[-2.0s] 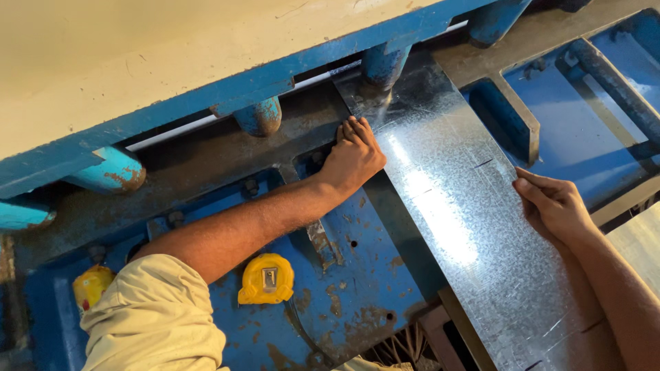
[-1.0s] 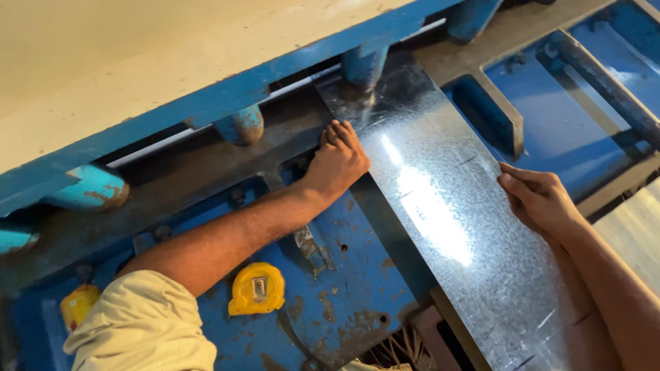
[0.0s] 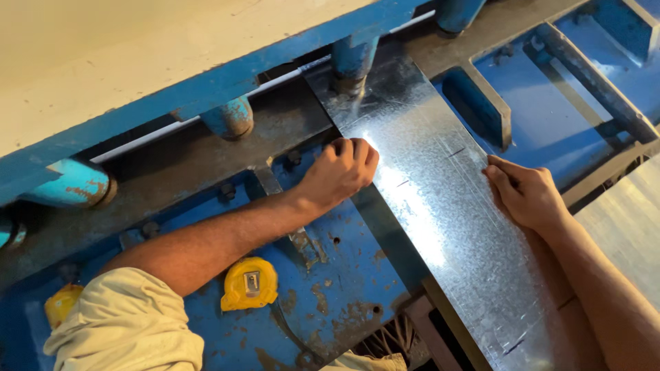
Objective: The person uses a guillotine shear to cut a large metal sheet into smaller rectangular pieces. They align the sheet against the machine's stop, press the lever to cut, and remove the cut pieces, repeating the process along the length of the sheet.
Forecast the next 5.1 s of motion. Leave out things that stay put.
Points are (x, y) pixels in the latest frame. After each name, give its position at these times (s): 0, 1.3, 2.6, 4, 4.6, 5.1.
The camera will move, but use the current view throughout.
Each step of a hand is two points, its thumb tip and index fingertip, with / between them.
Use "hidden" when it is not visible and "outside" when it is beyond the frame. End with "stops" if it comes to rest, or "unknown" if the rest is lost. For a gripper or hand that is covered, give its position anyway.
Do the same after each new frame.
long galvanized metal sheet: (449, 206) (461, 205) (458, 212) (452, 209) (466, 213) (482, 240)
left hand: (357, 154)/(354, 147) (356, 154)/(358, 138) (349, 139)/(350, 141) (336, 127)/(340, 134) stops
right hand: (492, 169)/(488, 160) (532, 189)/(542, 160) (501, 173)/(498, 170) (517, 198)/(515, 179) (563, 240)/(574, 197) (477, 355)/(497, 332)

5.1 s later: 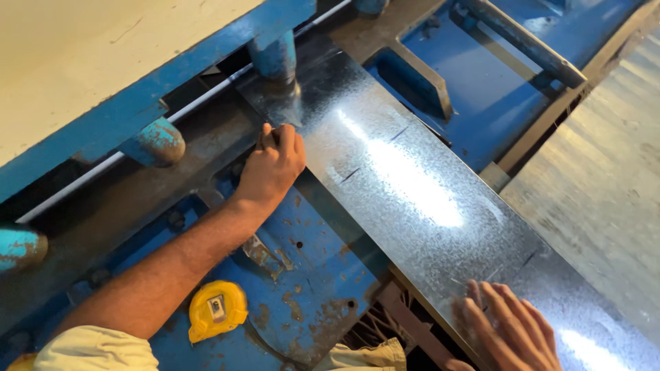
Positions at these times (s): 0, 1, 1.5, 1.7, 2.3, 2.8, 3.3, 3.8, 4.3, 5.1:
long galvanized metal sheet: (433, 211) (457, 219) (457, 222) (456, 221) (454, 220) (404, 197) (398, 180) (405, 187) (393, 176) (394, 187)
left hand: (273, 133)/(277, 143) (280, 134)/(282, 143) (278, 133)/(282, 145) (278, 134)/(281, 144) (276, 131)/(281, 145) (271, 129)/(279, 134) (278, 136)/(278, 134) (278, 137)/(280, 137) (279, 145)/(277, 135) (276, 148)/(282, 127)
right hand: (456, 322)/(469, 295) (456, 313)/(450, 285) (453, 310)/(450, 284) (454, 310)/(450, 285) (451, 309)/(451, 288) (511, 221)/(512, 179) (492, 182)/(487, 171) (456, 170)/(445, 150) (461, 164)/(448, 140) (455, 166)/(443, 148)

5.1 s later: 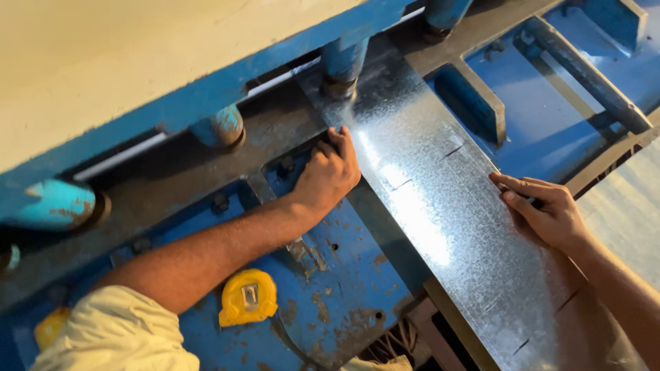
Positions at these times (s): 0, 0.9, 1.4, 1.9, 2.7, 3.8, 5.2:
long galvanized metal sheet: (441, 206) (447, 220) (442, 210) (446, 209) (434, 204) (432, 198) (434, 198)
left hand: (332, 147)/(343, 127) (333, 151)/(345, 130) (350, 155)/(361, 136) (357, 164)/(353, 161) (331, 138)/(332, 137) (330, 137)/(331, 136) (330, 135)/(330, 146)
right hand: (507, 196)/(496, 176) (507, 199)/(502, 175) (458, 131)/(479, 84) (528, 196)/(543, 144) (506, 214)/(504, 181) (507, 216)/(509, 184) (500, 209)/(499, 177)

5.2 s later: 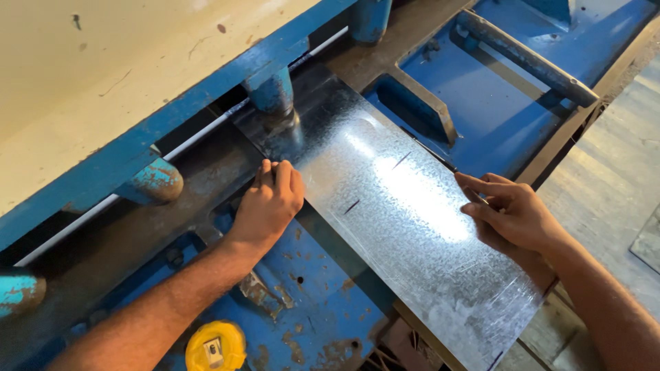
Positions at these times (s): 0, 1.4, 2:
long galvanized metal sheet: (397, 211) (407, 201) (410, 187)
left hand: (277, 169)/(279, 180) (285, 169)/(286, 166) (289, 164)/(292, 159)
right hand: (466, 208)/(459, 174) (481, 204)/(475, 172) (495, 197)/(490, 172)

